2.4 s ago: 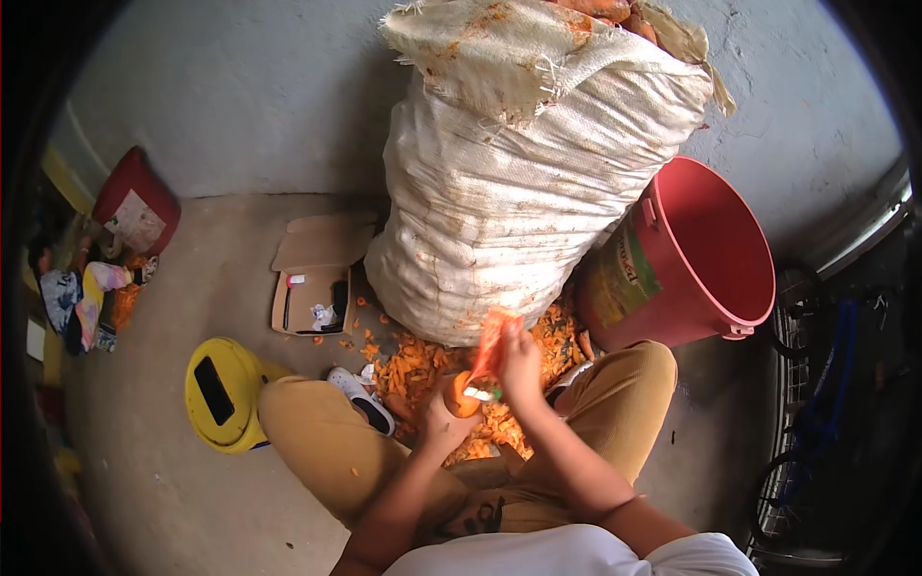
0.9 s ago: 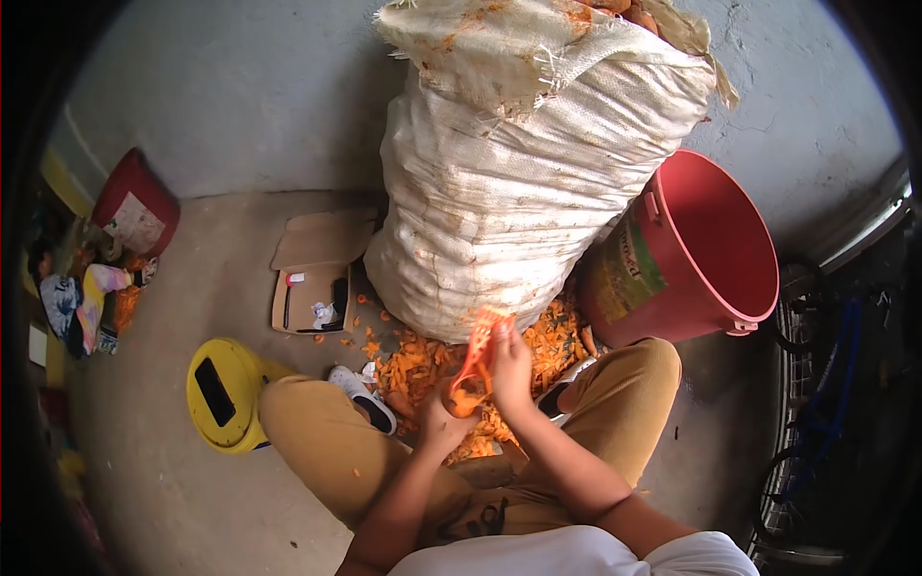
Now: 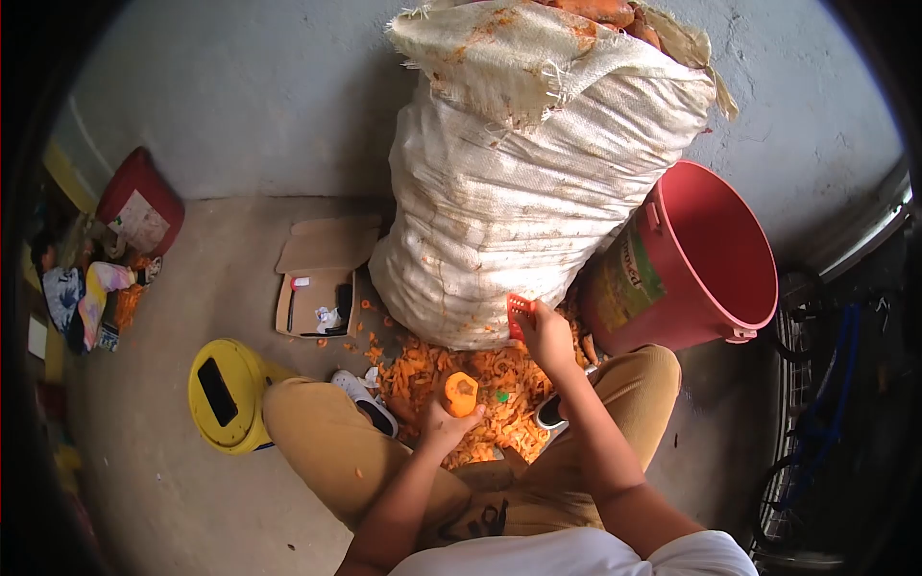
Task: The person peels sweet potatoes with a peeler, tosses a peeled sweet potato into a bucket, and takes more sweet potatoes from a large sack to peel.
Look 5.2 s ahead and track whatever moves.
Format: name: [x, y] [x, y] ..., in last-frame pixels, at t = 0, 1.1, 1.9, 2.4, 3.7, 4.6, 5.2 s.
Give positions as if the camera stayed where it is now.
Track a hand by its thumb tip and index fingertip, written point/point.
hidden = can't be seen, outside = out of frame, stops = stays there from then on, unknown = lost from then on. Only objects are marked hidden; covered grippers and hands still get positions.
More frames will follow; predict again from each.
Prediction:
orange plastic peeler: [519, 317] [509, 361] [511, 362] [538, 341] [549, 327] [539, 306] [553, 305]
short peeled sweet potato: [460, 393] [447, 400] [470, 390] [487, 417] [484, 417] [481, 404] [490, 426]
left hand: [482, 406]/[465, 390] [423, 376]/[460, 388] [489, 406]/[477, 385] [505, 430]/[492, 406] [504, 426]/[488, 407] [507, 420]/[493, 396] [510, 439]/[500, 413]
right hand: [519, 316]/[533, 319] [527, 333]/[510, 335] [533, 340]/[519, 340] [553, 324]/[541, 330] [560, 314]/[552, 321] [556, 290]/[548, 298] [571, 295]/[561, 298]

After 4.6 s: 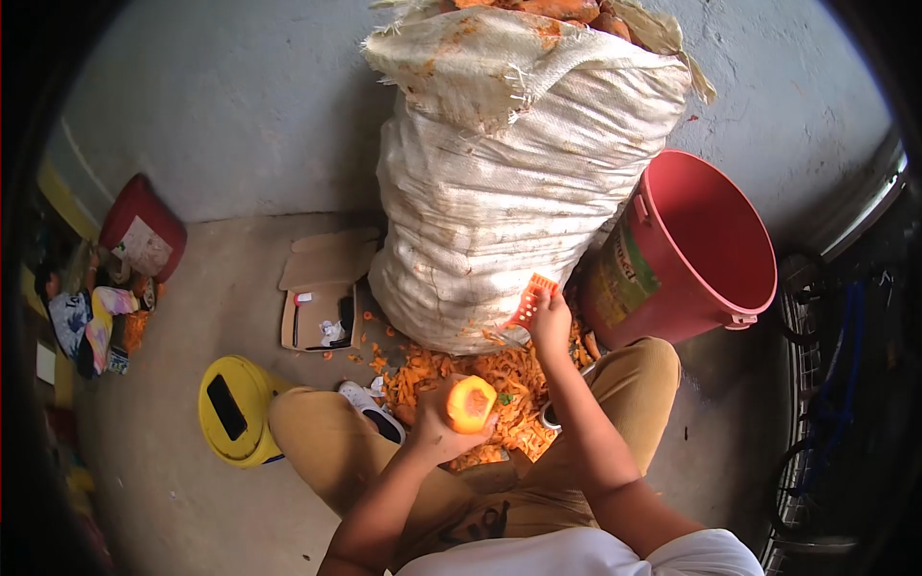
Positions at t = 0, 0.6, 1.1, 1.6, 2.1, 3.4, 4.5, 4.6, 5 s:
orange plastic peeler: [529, 305] [542, 304] [488, 357] [533, 327] [525, 311] [550, 334] [528, 330] stops
short peeled sweet potato: [470, 403] [480, 425] [479, 401] [472, 409] [489, 431] hidden hidden hidden hidden
large white woven sack: [510, 181] [510, 181] [510, 181] [510, 181] [510, 181] [510, 181] [510, 141] stops
left hand: [495, 418]/[481, 394] [501, 436]/[489, 411] [500, 416]/[491, 386] [493, 431]/[485, 412] [505, 465]/[507, 442] [426, 93]/[402, 78] [395, 73]/[416, 38] [403, 71]/[421, 37] [410, 42]/[420, 33]
right hand: [544, 288]/[538, 297] [559, 292]/[550, 296] [506, 325]/[496, 331] [552, 300]/[536, 303] [539, 293]/[534, 305] [553, 325]/[558, 330] [529, 318]/[533, 323] stops

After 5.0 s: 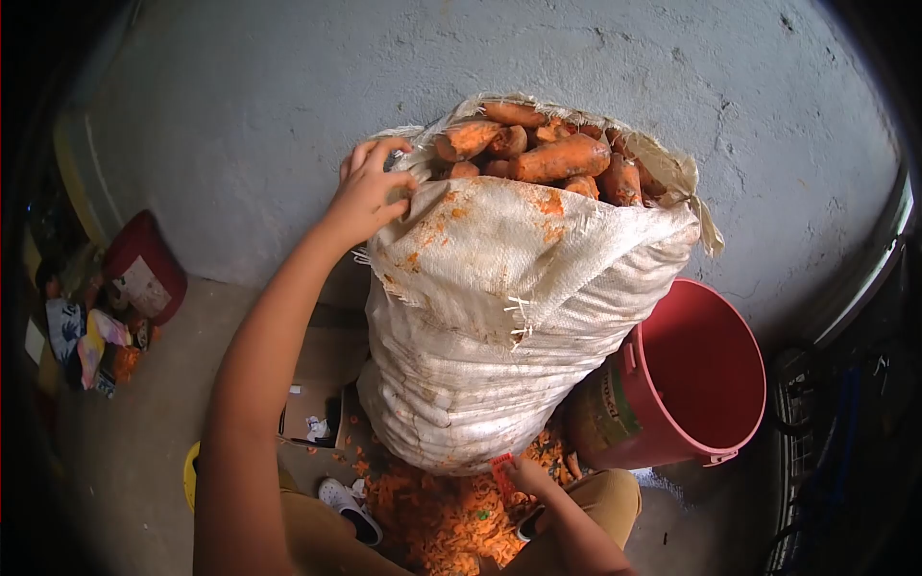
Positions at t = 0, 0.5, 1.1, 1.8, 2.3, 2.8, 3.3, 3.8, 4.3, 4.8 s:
stubby unpeeled sweet potato: hidden [435, 200] [441, 186] [418, 159] [514, 99] [545, 130] stops
left hand: [397, 200]/[408, 190] [407, 239]/[396, 235] [429, 212]/[424, 173] [420, 166]/[411, 155] [519, 112]/[493, 97] [529, 106]/[516, 99] [433, 202]/[419, 204] [433, 243]/[422, 245] [435, 238]/[418, 219] [456, 238]/[443, 215]

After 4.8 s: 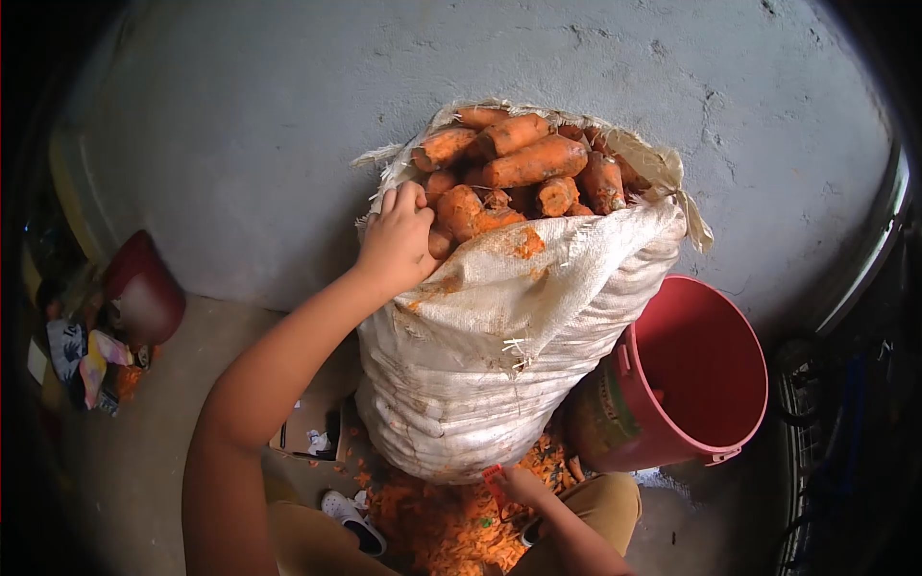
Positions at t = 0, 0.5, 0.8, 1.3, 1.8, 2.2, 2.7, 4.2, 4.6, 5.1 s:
orange plastic peeler: [494, 482] [501, 480] [499, 479] [500, 476] [518, 490] [485, 563] [482, 567] [516, 509] [456, 560] [531, 483]
tapered sweet potato: [436, 242] [403, 203] [406, 204] [352, 246] [419, 516] [440, 562] [450, 563] outside [438, 575] outside
left hand: [434, 249]/[420, 227] [411, 219]/[381, 197] [395, 228]/[394, 204] [356, 280]/[327, 230] [408, 529]/[408, 545] [421, 573]/outside [420, 575]/[436, 551] [426, 560]/[464, 563] [421, 554]/[453, 558] [426, 559]/[466, 565]
right hand: [496, 476]/[498, 478] [501, 474]/[505, 477] [500, 472]/[502, 476] [502, 470]/[502, 474] [525, 468]/[506, 473] [501, 546]/[469, 535] [491, 550]/[469, 539] [528, 501]/[523, 499] [465, 546]/[462, 538] [546, 475]/[538, 475]

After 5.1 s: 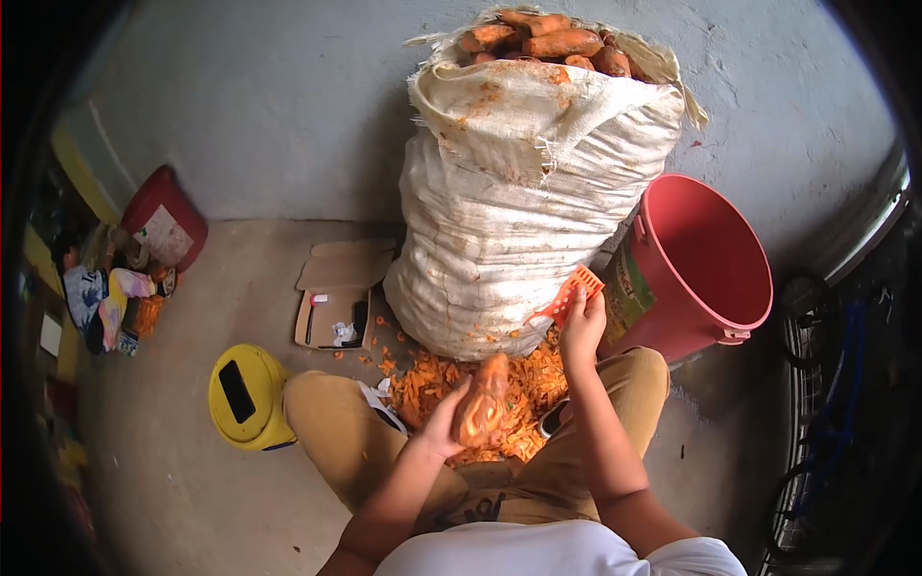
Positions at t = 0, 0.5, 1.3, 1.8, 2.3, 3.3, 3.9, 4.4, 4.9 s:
orange plastic peeler: [565, 298] [484, 334] [481, 324] [463, 356] [503, 306] [544, 297] [551, 294] [523, 310] [481, 350]
tapered sweet potato: [483, 399] [467, 358] [466, 383] [455, 383] [465, 378] [467, 387] [476, 395] [475, 388] [463, 387]
left hand: [465, 376]/[504, 385] [458, 333]/[485, 337] [451, 354]/[480, 363] [446, 351]/[471, 352] [451, 359]/[479, 366] [454, 366]/[487, 370] [463, 378]/[492, 387] [461, 369]/[492, 385] [447, 361]/[476, 367]
right hand: [579, 287]/[571, 292] [496, 307]/[494, 319] [500, 303]/[496, 312] [475, 335]/[474, 337] [521, 289]/[511, 300] [567, 282]/[553, 280] [572, 282]/[564, 288] [544, 297]/[538, 303] [497, 326]/[491, 327]

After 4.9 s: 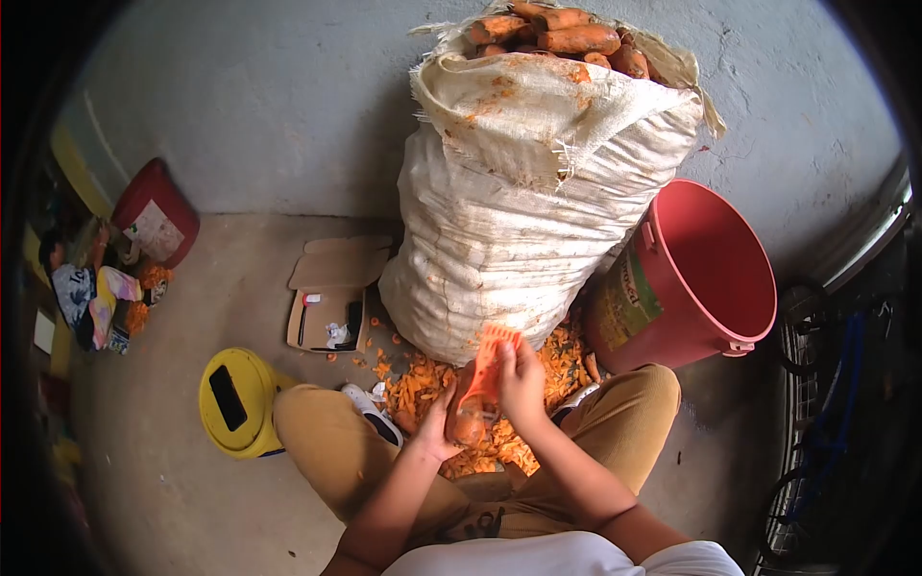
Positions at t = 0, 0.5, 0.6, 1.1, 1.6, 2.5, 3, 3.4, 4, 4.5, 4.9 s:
orange plastic peeler: [487, 369] [501, 353] [480, 380] [501, 353] [487, 367] [527, 321] [536, 319] [515, 336] [500, 374] [560, 310] [545, 317]
tapered sweet potato: [467, 406] [464, 400] [460, 403] [469, 402] [470, 389] [483, 415] [481, 412] [481, 413] [461, 391] [470, 405] [478, 411]
left hand: [450, 378]/[481, 384] [454, 378]/[484, 379] [459, 367]/[487, 365] [459, 379]/[485, 382] [456, 360]/[487, 357] [463, 393]/[492, 399] [461, 389]/[489, 394] [465, 386]/[485, 389] [447, 375]/[471, 375] [455, 387]/[482, 390] [458, 390]/[488, 395]
right hand: [505, 344]/[498, 344] [523, 324]/[513, 334] [496, 352]/[494, 358] [524, 326]/[516, 336] [503, 335]/[496, 345] [546, 299]/[539, 307] [551, 304]/[542, 311] [536, 320]/[529, 326] [503, 373]/[500, 369] [549, 316]/[551, 307] [542, 318]/[546, 315]

